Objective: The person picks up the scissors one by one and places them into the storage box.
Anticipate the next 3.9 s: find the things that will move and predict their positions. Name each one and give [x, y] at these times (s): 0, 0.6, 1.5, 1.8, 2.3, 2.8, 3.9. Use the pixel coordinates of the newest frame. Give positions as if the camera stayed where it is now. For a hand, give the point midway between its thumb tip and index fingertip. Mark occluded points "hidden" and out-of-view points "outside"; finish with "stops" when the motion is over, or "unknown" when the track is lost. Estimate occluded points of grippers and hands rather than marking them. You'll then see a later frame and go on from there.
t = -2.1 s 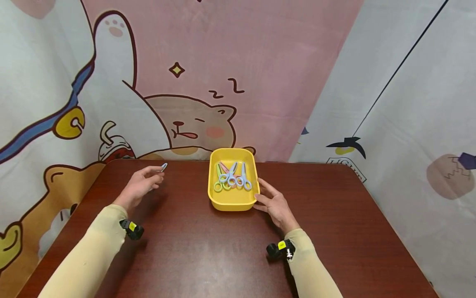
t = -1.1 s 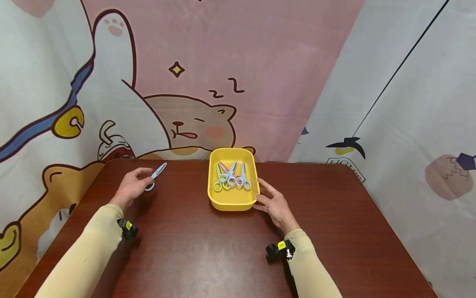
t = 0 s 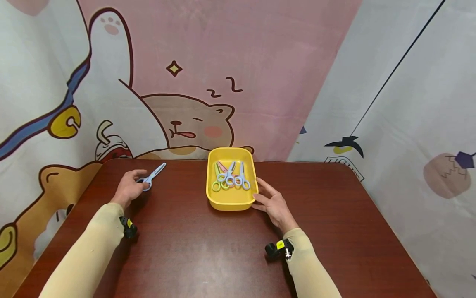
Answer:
light blue scissors: [150, 178] [152, 177] [152, 179] [152, 180] [153, 182] [156, 184] [167, 184]
left hand: [151, 178] [154, 180] [154, 183] [155, 185] [155, 185] [161, 186] [172, 185]

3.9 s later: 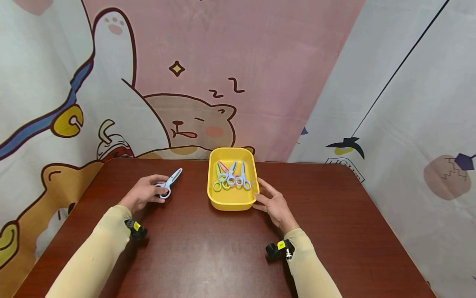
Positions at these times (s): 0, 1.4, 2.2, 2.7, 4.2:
light blue scissors: [169, 183] [175, 180] [181, 179] [183, 178] [192, 173]
left hand: [173, 184] [181, 181] [186, 180] [189, 180] [197, 175]

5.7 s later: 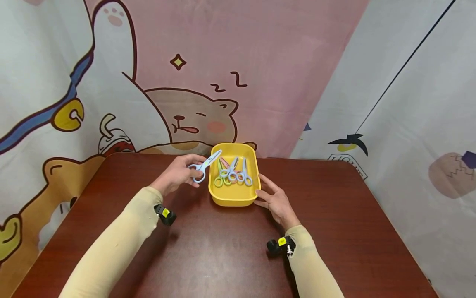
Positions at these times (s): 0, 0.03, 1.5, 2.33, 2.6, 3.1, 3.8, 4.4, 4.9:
light blue scissors: [204, 166] [204, 166] [212, 162] [220, 158] [222, 157] [225, 155] [231, 157] [235, 159] [236, 161]
left hand: [210, 167] [210, 167] [218, 164] [226, 160] [227, 160] [231, 157] [237, 159] [240, 161] [240, 164]

